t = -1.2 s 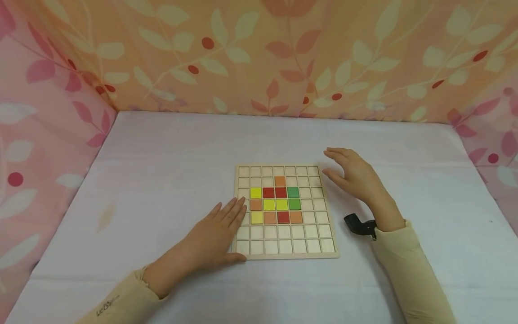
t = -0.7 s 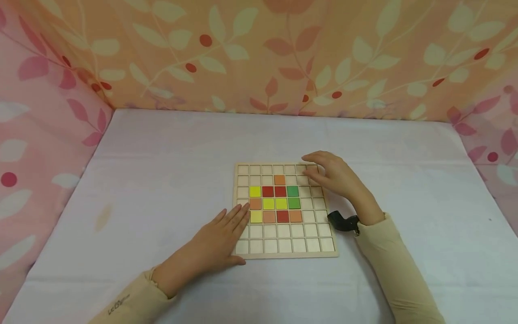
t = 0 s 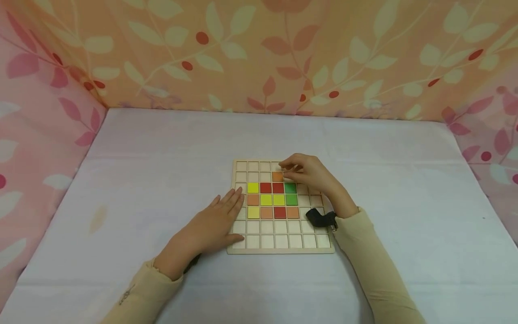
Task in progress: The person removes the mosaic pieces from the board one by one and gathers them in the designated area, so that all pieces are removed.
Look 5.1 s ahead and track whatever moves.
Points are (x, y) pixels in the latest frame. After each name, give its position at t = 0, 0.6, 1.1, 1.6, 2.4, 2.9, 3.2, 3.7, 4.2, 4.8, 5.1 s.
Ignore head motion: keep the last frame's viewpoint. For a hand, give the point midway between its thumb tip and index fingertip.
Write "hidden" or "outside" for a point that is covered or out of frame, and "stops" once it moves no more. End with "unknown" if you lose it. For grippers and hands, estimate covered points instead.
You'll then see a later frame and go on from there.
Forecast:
orange square mosaic tile: (277, 176) (277, 177) (277, 176) (278, 176) (278, 176) (281, 174) (288, 175) (298, 174) (311, 175) (326, 175) (337, 176)
right hand: (282, 171) (277, 176) (277, 177) (277, 177) (280, 172) (283, 170) (290, 170) (301, 170) (314, 170) (329, 171) (340, 172)

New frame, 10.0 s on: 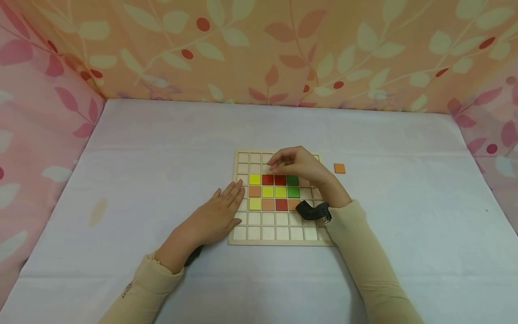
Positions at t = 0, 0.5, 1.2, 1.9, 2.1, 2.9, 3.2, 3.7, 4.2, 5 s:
yellow square mosaic tile: (255, 180) (255, 180) (255, 180) (255, 179) (255, 179) (256, 179) (256, 178) (259, 174) (266, 172) (284, 176)
right hand: (270, 168) (260, 170) (256, 175) (256, 177) (256, 178) (254, 177) (254, 176) (258, 170) (265, 168) (284, 171)

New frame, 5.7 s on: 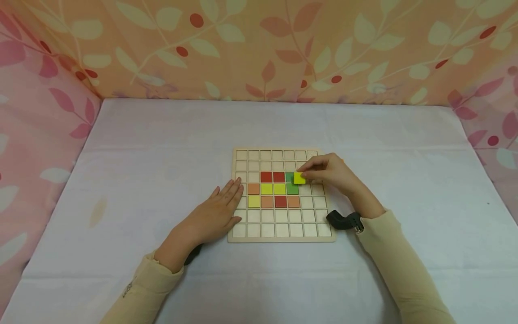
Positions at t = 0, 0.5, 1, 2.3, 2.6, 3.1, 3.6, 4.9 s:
yellow square mosaic tile: (299, 178) (309, 179) (322, 177) (331, 177) stops
right hand: (300, 174) (310, 175) (323, 174) (333, 173) (333, 173) (334, 172) (333, 171) (317, 169)

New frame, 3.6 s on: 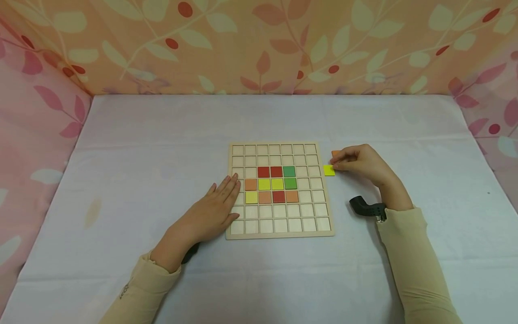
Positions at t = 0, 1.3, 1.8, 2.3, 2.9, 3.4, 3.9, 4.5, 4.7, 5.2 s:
right hand: (332, 164) (315, 163) (294, 165) (278, 166) (266, 165) (266, 168) stops

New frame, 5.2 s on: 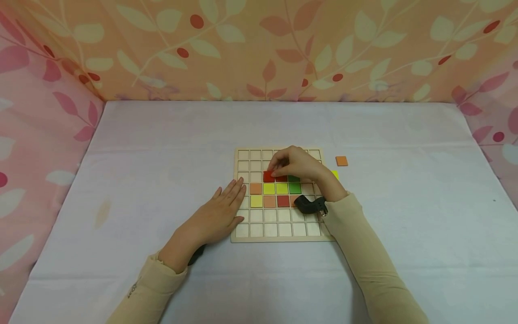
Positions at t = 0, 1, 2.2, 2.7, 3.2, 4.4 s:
red square mosaic tile: (270, 176) (272, 176) (295, 177) (305, 179) (318, 177) (339, 175)
right hand: (269, 174) (272, 172) (294, 174) (306, 176) (318, 174) (341, 170)

